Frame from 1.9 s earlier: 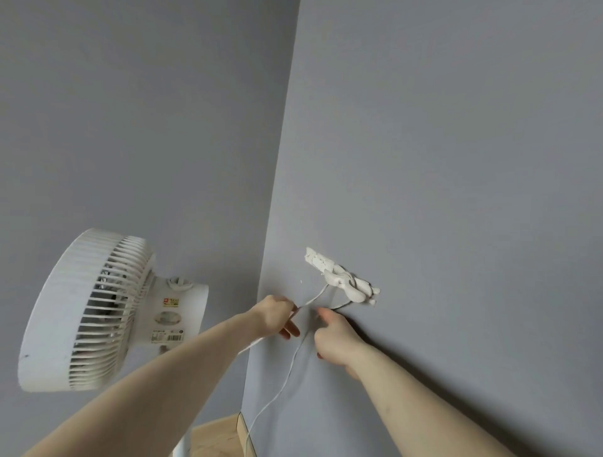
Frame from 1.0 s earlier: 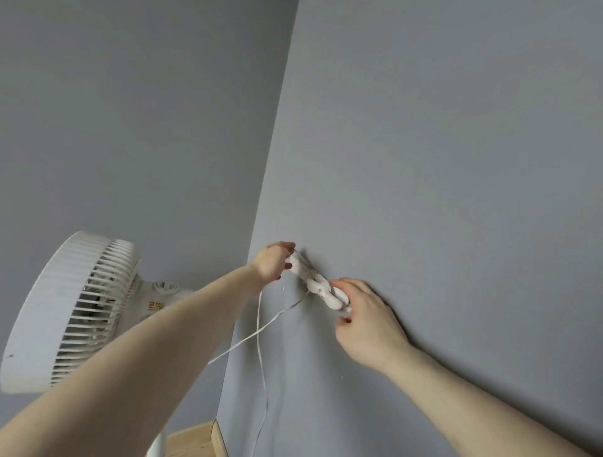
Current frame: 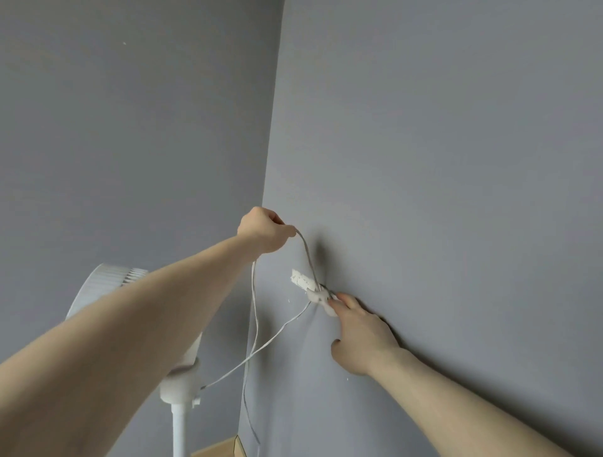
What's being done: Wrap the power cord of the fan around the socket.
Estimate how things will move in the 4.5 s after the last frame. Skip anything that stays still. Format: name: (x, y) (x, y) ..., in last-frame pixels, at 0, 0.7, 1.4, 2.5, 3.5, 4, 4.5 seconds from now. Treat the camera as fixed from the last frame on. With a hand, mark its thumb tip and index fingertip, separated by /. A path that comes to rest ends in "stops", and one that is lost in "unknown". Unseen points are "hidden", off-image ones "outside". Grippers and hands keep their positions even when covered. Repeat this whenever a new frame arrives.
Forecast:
white fan power cord with plug: (303, 241) (295, 181) (317, 126) (346, 397) (293, 317) (357, 311) (346, 330)
left hand: (293, 230)/(283, 234) (273, 146)/(276, 140) (294, 62)/(292, 54) (329, 444)/(328, 424) (304, 285)/(304, 298) (303, 297)/(314, 280) (318, 308)/(330, 290)
right hand: (342, 337)/(329, 296) (342, 344)/(333, 298) (308, 280)/(328, 253) (327, 301)/(317, 301) (326, 345)/(328, 319) (368, 324)/(350, 328) (348, 353)/(330, 355)

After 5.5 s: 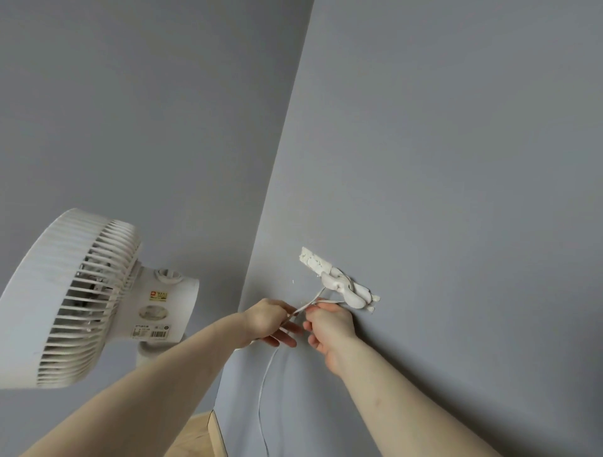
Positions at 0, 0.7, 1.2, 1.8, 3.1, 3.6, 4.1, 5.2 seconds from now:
white fan power cord with plug: (325, 302) (326, 241) (332, 228) (342, 186) (401, 228) (423, 253) (423, 302) (355, 321)
left hand: (279, 318)/(297, 318) (301, 244)/(320, 228) (311, 199)/(313, 195) (323, 113)/(329, 102) (433, 167)/(437, 171) (314, 296)/(330, 248) (347, 315)/(355, 267) (314, 290)/(340, 265)
right hand: (312, 318)/(304, 310) (346, 318)/(338, 280) (359, 325)/(345, 282) (355, 328)/(346, 290) (458, 220)/(437, 181) (523, 294)/(495, 266) (473, 408)/(458, 377) (314, 366)/(323, 337)

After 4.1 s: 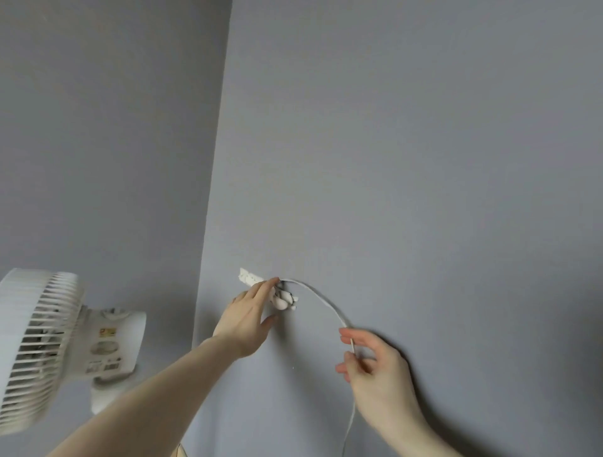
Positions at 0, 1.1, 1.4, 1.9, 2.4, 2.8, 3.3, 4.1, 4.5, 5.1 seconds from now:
white fan power cord with plug: (316, 293) (286, 321) (270, 317) (252, 306) (249, 262) (251, 258) (249, 256) (258, 215) (257, 304) (298, 272)
left hand: (274, 316)/(276, 278) (247, 301)/(265, 278) (222, 327)/(231, 331) (221, 313)/(229, 304) (228, 259)/(240, 239) (234, 235)/(230, 236) (220, 219)/(226, 208) (243, 163)/(249, 158) (292, 261)/(293, 232) (253, 324)/(255, 277)
right hand: (353, 358)/(339, 339) (255, 363)/(263, 339) (233, 341)/(246, 317) (244, 339)/(238, 314) (273, 315)/(265, 284) (276, 314)/(267, 281) (280, 321)/(272, 283) (265, 264)/(269, 234) (288, 268)/(280, 233) (342, 322)/(336, 291)

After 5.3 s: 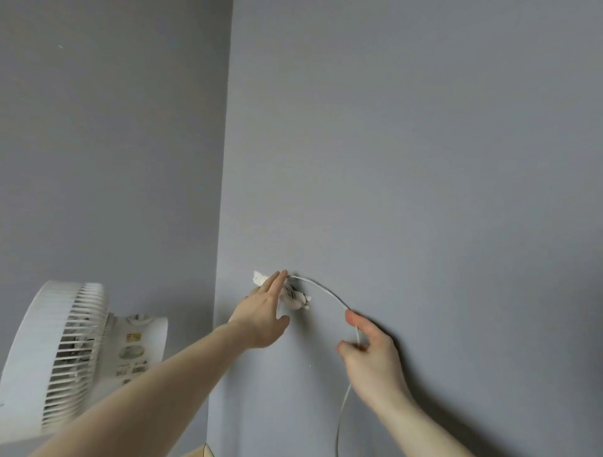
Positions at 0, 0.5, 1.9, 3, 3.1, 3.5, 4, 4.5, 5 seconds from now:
white fan power cord with plug: (318, 285) (316, 313) (295, 322) (281, 315) (278, 310) (264, 271) (273, 266) (286, 261) (299, 269)
left hand: (287, 315)/(283, 270) (289, 308)/(297, 287) (239, 344)/(254, 340) (239, 324)/(250, 313) (240, 307)/(248, 297) (253, 266)/(259, 252) (252, 234)/(246, 237) (285, 215)/(279, 217) (328, 240)/(326, 243)
right hand: (345, 347)/(344, 312) (311, 376)/(321, 347) (262, 363)/(274, 340) (291, 358)/(296, 319) (283, 357)/(290, 317) (302, 342)/(305, 304) (313, 341)/(317, 306) (324, 347)/(327, 316) (326, 312)/(326, 296)

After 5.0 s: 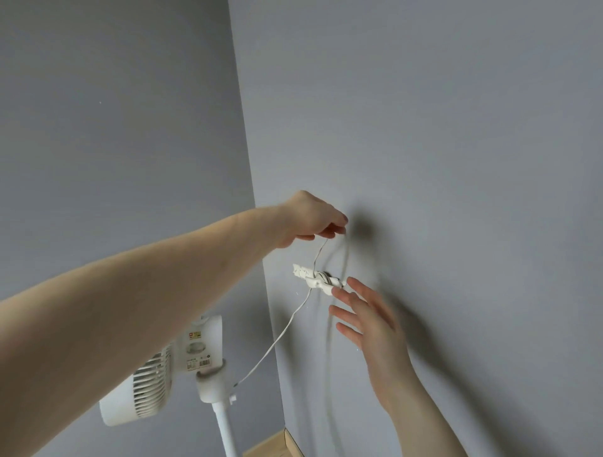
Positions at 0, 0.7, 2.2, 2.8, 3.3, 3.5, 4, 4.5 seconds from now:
white fan power cord with plug: (318, 254) (342, 287) (355, 290) (343, 306) (339, 306) (336, 308) (325, 305) (315, 290)
left hand: (342, 220)/(343, 224) (310, 304)/(313, 261) (326, 293)/(327, 284) (324, 293)/(331, 284) (287, 318)/(293, 321) (288, 325)/(302, 327) (290, 320)/(306, 316) (282, 298)/(290, 281)
right hand: (347, 293)/(347, 277) (378, 319)/(379, 305) (392, 325)/(398, 310) (332, 360)/(348, 341) (306, 341)/(318, 328) (298, 333)/(311, 319) (294, 332)/(303, 311) (315, 328)/(324, 301)

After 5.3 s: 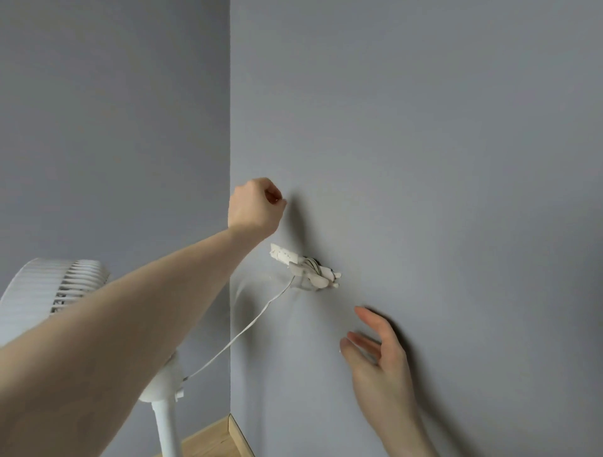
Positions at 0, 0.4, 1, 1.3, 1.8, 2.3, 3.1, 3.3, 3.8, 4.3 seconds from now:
white fan power cord with plug: (309, 267) (327, 302) (310, 297) (300, 291) (296, 260) (294, 247) (380, 270) (365, 269) (352, 281) (357, 274)
left hand: (282, 200)/(280, 200) (258, 273)/(264, 271) (262, 302)/(276, 306) (265, 297)/(285, 295) (283, 245)/(272, 255) (277, 203)/(270, 201) (368, 244)/(371, 245) (338, 259)/(352, 257) (308, 292)/(302, 252) (325, 287)/(309, 248)
right hand: (342, 344)/(350, 309) (313, 371)/(337, 332) (280, 332)/(290, 293) (278, 320)/(288, 284) (309, 314)/(317, 280) (328, 337)/(338, 301) (361, 326)/(359, 308) (373, 324)/(365, 330) (404, 325)/(392, 328) (395, 357)/(399, 331)

